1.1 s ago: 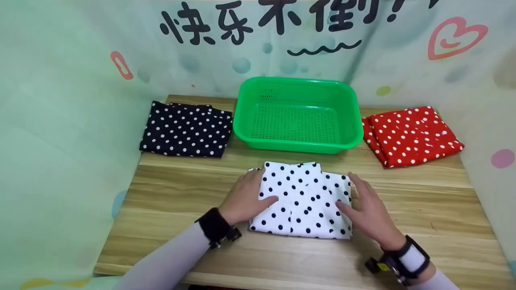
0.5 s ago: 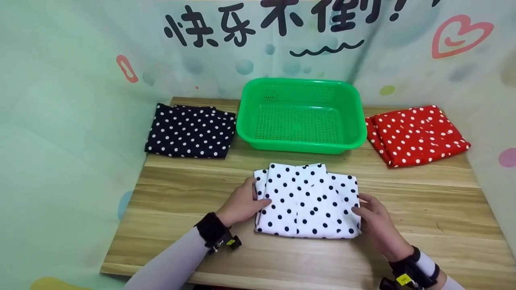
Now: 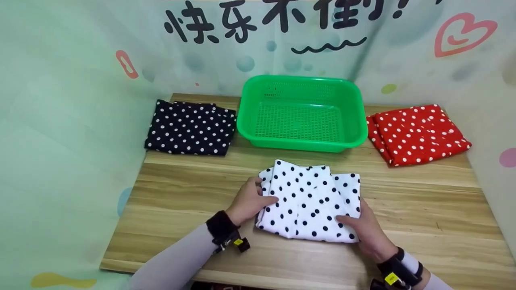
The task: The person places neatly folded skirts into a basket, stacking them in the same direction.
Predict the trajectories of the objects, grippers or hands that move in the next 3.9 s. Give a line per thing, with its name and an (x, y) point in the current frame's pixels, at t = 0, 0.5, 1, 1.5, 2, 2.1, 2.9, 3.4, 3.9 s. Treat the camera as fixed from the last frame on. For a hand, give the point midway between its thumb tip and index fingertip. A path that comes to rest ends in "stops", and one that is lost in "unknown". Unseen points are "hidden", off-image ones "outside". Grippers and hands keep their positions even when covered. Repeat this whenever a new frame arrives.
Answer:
white skirt with black polka dots: (310, 202) (317, 198) (317, 145) (306, 101) (302, 120) stops
red skirt with white polka dots: (418, 135) (418, 135) (418, 135) (418, 135) (418, 135) (418, 135) (418, 135) (417, 132) (407, 158)
left hand: (268, 183) (272, 179) (268, 139) (270, 98) (267, 98) (267, 93) (368, 159) (389, 153) (373, 167)
right hand: (340, 199) (350, 199) (352, 143) (338, 97) (343, 105) (345, 101) (402, 136) (392, 155) (379, 187)

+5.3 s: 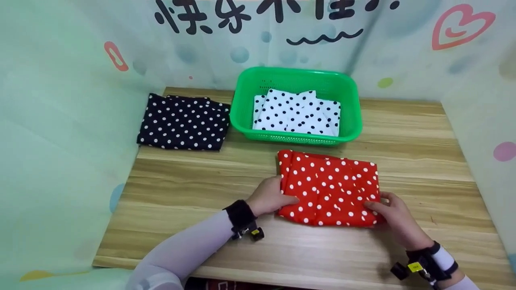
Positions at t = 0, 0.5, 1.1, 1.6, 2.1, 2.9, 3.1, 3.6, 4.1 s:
red skirt with white polka dots: (328, 190) (328, 192) (324, 125) (300, 108) (296, 111) stops
navy skirt with white polka dots: (185, 122) (185, 122) (185, 122) (185, 122) (185, 122) (189, 122) (190, 127) (232, 173) (305, 188)
left hand: (298, 185) (296, 182) (280, 119) (265, 90) (240, 92) (153, 115) (159, 127) (202, 169) (270, 185)
right hand: (367, 192) (354, 197) (349, 133) (341, 96) (319, 109) (224, 140) (220, 143) (261, 192) (337, 204)

